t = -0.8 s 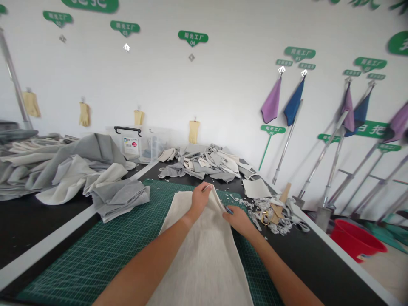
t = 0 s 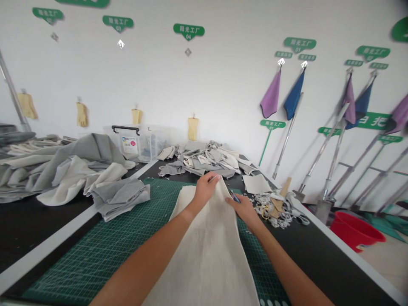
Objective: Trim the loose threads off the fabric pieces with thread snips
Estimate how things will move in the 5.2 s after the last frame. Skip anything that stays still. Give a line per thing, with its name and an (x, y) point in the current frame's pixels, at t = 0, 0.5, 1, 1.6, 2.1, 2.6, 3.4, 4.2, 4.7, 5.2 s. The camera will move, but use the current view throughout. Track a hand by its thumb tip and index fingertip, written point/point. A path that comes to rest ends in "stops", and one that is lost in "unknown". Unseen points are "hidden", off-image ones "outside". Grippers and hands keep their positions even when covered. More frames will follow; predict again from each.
blue-handled thread snips: (234, 197) (250, 189) (276, 178) (294, 168) (317, 142) (268, 156) (262, 181) (253, 199) (251, 200) (251, 202)
cream rectangular fabric piece: (207, 251) (202, 185) (204, 195) (212, 183) (222, 174) (236, 207) (105, 140) hidden hidden hidden
white crumpled fabric piece: (66, 184) (66, 184) (66, 184) (66, 184) (66, 184) (66, 184) (66, 184) (52, 190) (46, 192) (46, 192)
left hand: (219, 177)/(221, 179) (172, 128)/(174, 128) (161, 133)/(161, 132) (165, 135)/(165, 136) (157, 116)/(159, 120) (218, 169)/(219, 173) (91, 129)/(87, 123) unknown
right hand: (228, 199)/(229, 205) (240, 192)/(245, 198) (265, 177)/(275, 189) (278, 167)/(282, 174) (296, 143)/(306, 153) (253, 161)/(268, 175) (255, 183)/(250, 183) (242, 188)/(239, 188) (241, 190)/(239, 191) (241, 192)/(238, 193)

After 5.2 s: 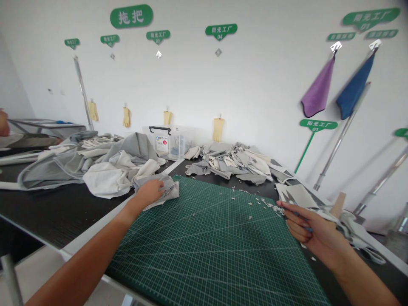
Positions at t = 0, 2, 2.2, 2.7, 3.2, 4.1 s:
blue-handled thread snips: (298, 219) (261, 195) (258, 194) (258, 195) (261, 202) (242, 222)
gray fabric piece: (159, 189) (213, 227) (213, 227) (213, 227) (213, 227) (210, 221)
off-white ribbed folded fabric piece: hidden (165, 195) (165, 195) (165, 195) (171, 195) (140, 198)
left hand: (163, 190)/(163, 188) (147, 175)/(148, 173) unknown
right hand: (284, 204)/(279, 205) (255, 196)/(255, 201) (253, 196)/(254, 202) (254, 198)/(253, 207) (257, 204)/(253, 212) (236, 225)/(234, 218)

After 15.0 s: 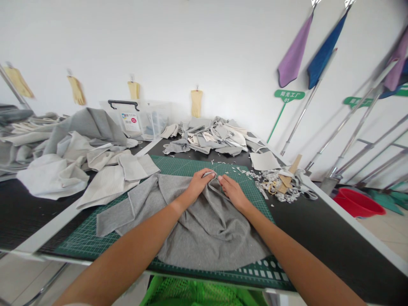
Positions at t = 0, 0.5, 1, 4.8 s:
gray fabric piece: (198, 223) (198, 222) (199, 222) (215, 209)
left hand: (214, 174)/(216, 174) (214, 175)/(216, 176) (214, 176)/(216, 177) (183, 167)/(186, 168)
right hand: (221, 178)/(222, 187) (220, 178)/(221, 187) (219, 180)/(221, 188) (225, 166)/(224, 167)

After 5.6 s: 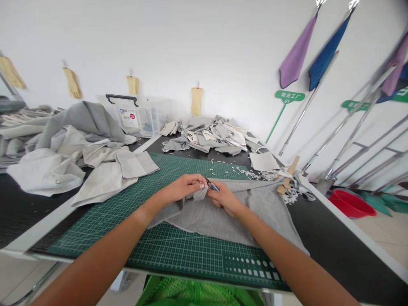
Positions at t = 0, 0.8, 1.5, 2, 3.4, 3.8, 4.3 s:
left hand: (205, 186)/(207, 187) (197, 175)/(198, 176) (201, 182)/(203, 185) (198, 186)/(198, 188) (201, 182)/(204, 184) (202, 182)/(204, 185) (200, 179)/(204, 181)
right hand: (204, 190)/(206, 191) (209, 182)/(211, 184) (208, 188)/(213, 189) (210, 188)/(215, 188) (208, 188)/(212, 189) (208, 186)/(209, 186) (208, 186)/(210, 184)

